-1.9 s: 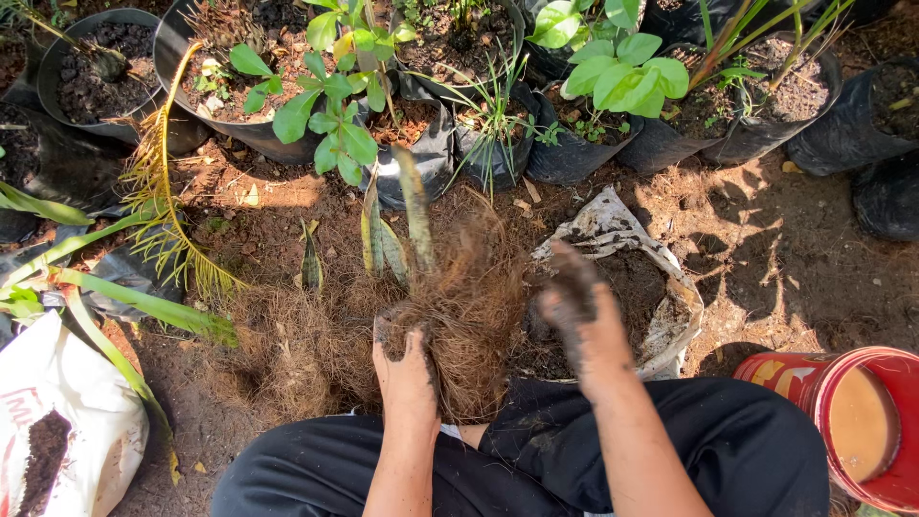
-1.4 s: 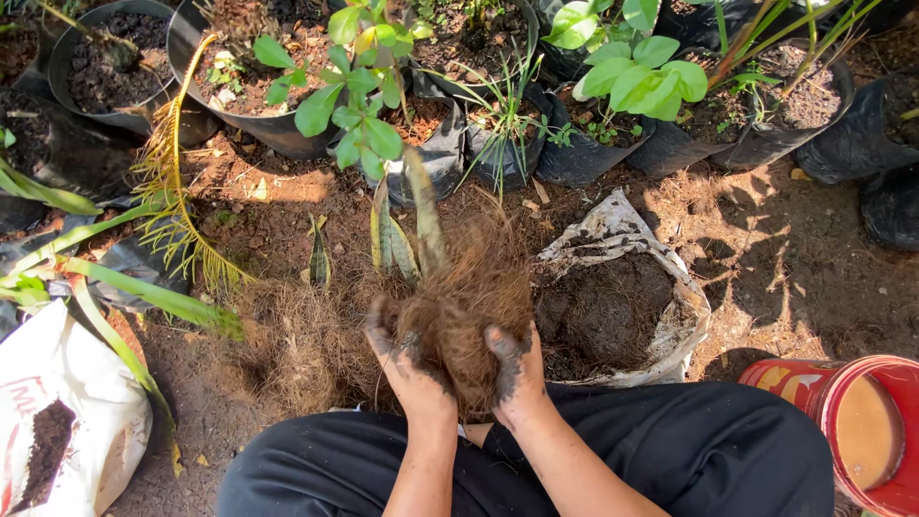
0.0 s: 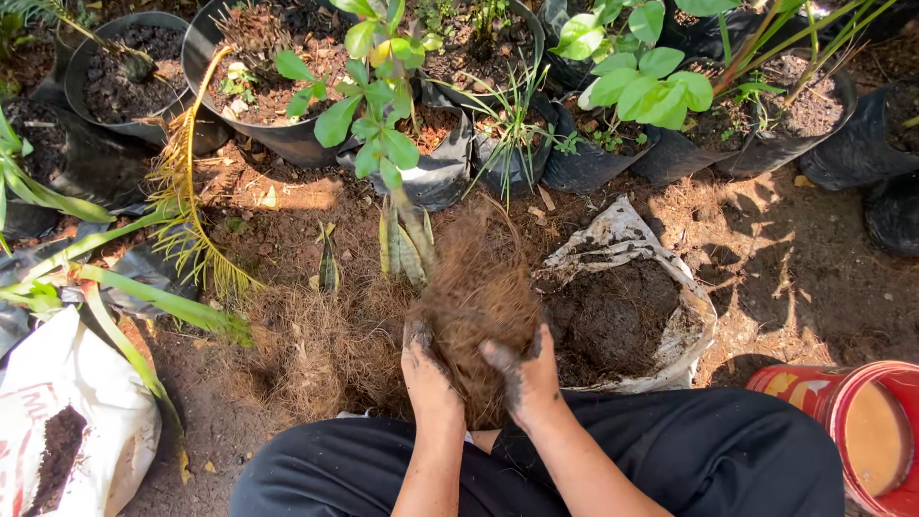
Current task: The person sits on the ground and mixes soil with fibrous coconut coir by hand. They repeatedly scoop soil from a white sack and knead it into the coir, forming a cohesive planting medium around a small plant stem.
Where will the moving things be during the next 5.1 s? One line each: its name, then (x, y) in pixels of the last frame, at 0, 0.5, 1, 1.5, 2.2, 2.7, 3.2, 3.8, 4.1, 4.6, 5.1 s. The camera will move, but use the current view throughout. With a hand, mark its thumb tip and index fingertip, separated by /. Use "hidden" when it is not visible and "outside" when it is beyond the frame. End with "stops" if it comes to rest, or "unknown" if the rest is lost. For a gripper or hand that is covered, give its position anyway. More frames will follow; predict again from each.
coir-wrapped ball with plant leaf: (478, 304) (499, 297) (478, 278) (447, 263) (355, 227) (353, 234) (366, 238) stops
snake plant leaf cutting: hidden hidden hidden hidden hidden hidden (428, 269) (428, 269) (456, 295) (465, 277) (485, 195)
left hand: (410, 335)/(414, 318) (372, 330)/(382, 323) (442, 325)/(417, 308) (388, 319)/(368, 294) (360, 336)/(348, 314) (361, 334)/(356, 313) (355, 327)/(366, 308) (441, 308)/(445, 301) (469, 329)/(458, 342) (492, 318)/(499, 313) (488, 326)/(504, 297)
right hand: (487, 350)/(515, 302) (508, 313)/(532, 280) (475, 304)/(497, 270) (438, 278)/(468, 236) (340, 280)/(390, 220) (364, 295)/(361, 237) (512, 248)/(518, 236) (472, 374)/(475, 369) (510, 339)/(511, 329) (528, 382)/(531, 359) (584, 322)/(606, 283)

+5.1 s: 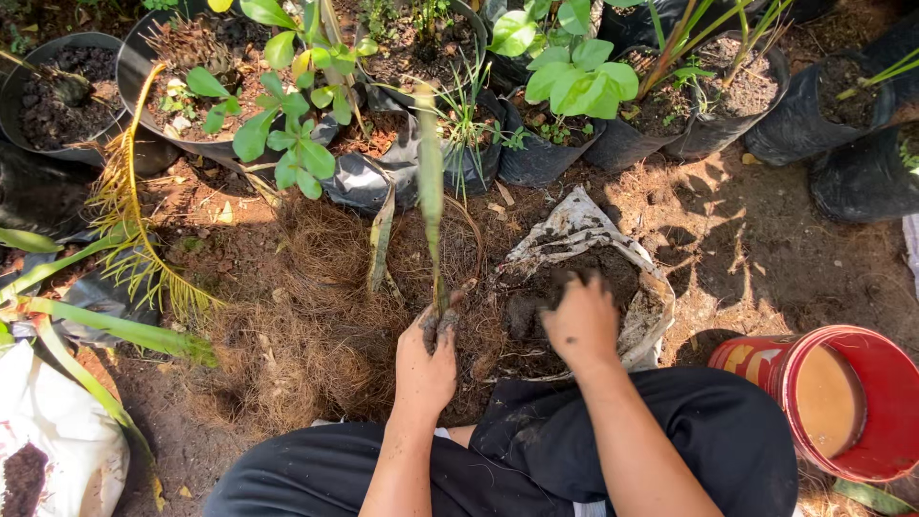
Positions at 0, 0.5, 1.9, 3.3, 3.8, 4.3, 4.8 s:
snake plant leaf cutting: (431, 201) (444, 225) (470, 200) (453, 274) (454, 258) (443, 263) (513, 242)
clump of wet soil: (534, 312) (540, 304) (520, 320) (475, 352) (469, 353) (453, 355) (463, 349)
left hand: (444, 329)/(458, 299) (438, 326)/(438, 304) (450, 322)/(451, 305) (423, 329)/(381, 319) (442, 334)/(451, 331) (438, 334)/(444, 322) (456, 340)/(462, 329)
right hand: (542, 316)/(560, 277) (530, 320)/(541, 296) (532, 320)/(535, 295) (470, 344)/(471, 319) (470, 344)/(478, 319) (451, 350)/(457, 314) (463, 367)/(464, 347)

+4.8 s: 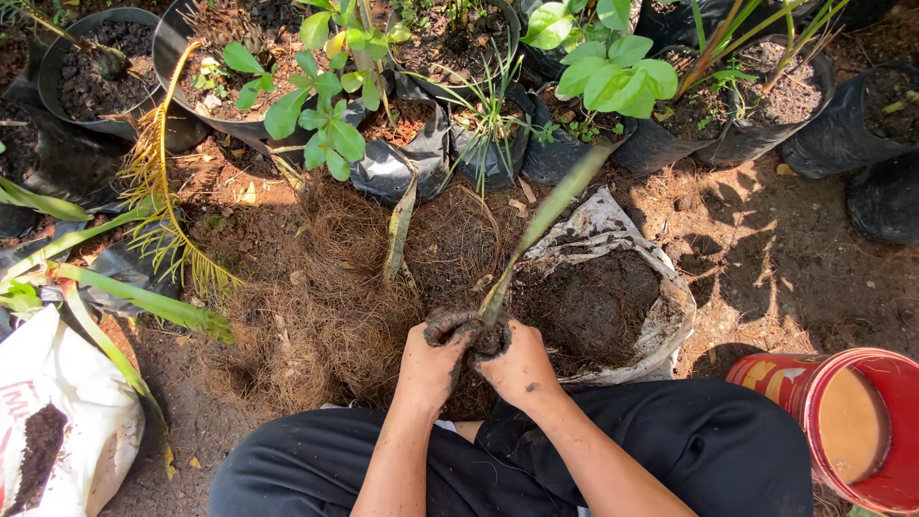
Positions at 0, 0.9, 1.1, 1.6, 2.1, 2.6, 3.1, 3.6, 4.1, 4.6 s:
snake plant leaf cutting: (534, 233) (468, 267) (465, 278) (538, 226) (548, 251) (500, 251) (504, 265) (491, 257) (491, 248) (494, 250)
clump of wet soil: (477, 339) (473, 345) (465, 349) (493, 373) (474, 357) (485, 342) (503, 351) (484, 360) (474, 349) (473, 346)
left hand: (471, 329)/(477, 318) (454, 307)/(469, 314) (448, 309)/(455, 324) (493, 334)/(507, 338) (480, 324)/(483, 333) (458, 310)/(477, 315) (466, 313)/(468, 309) (483, 317)/(492, 322) (457, 312)/(480, 325) (458, 313)/(475, 310)
right hand: (475, 357)/(478, 336) (474, 364)/(477, 306) (500, 321)/(501, 295) (501, 309)/(492, 314) (508, 313)/(505, 288) (470, 331)/(469, 308) (502, 316)/(495, 328) (502, 338)/(496, 302) (500, 340)/(493, 312) (485, 342)/(477, 309)

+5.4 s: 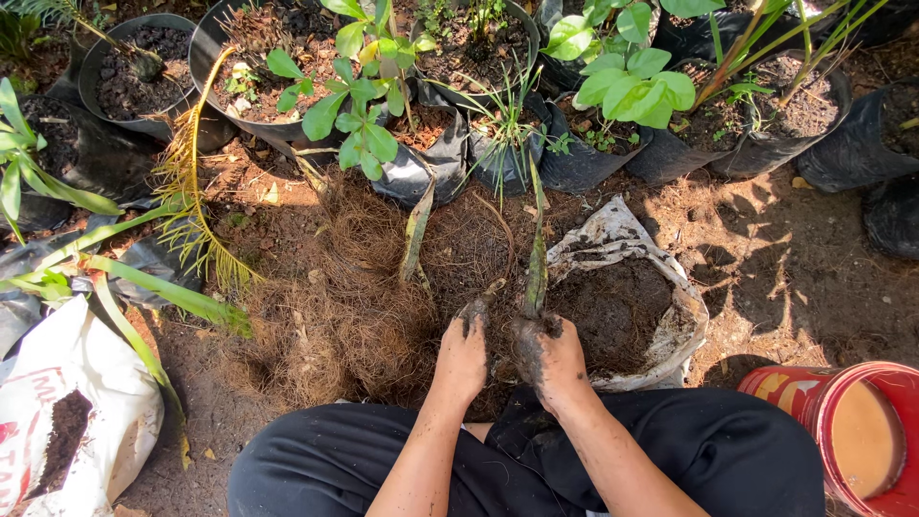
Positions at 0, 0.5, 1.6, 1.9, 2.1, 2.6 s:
snake plant leaf cutting: (537, 253) (505, 227) (541, 242) (515, 252) (510, 252) (504, 263)
clump of wet soil: (530, 348) (488, 340) (539, 348) (492, 344) (496, 348) (480, 339)
left hand: (475, 316)/(474, 318) (490, 316)/(486, 305) (465, 307)/(478, 299) (484, 312)/(484, 302) stops
right hand: (523, 321)/(520, 326) (507, 355)/(495, 334) (548, 324)/(543, 314) (504, 342)/(489, 330) (514, 346)/(506, 311) (592, 312)/(617, 292)

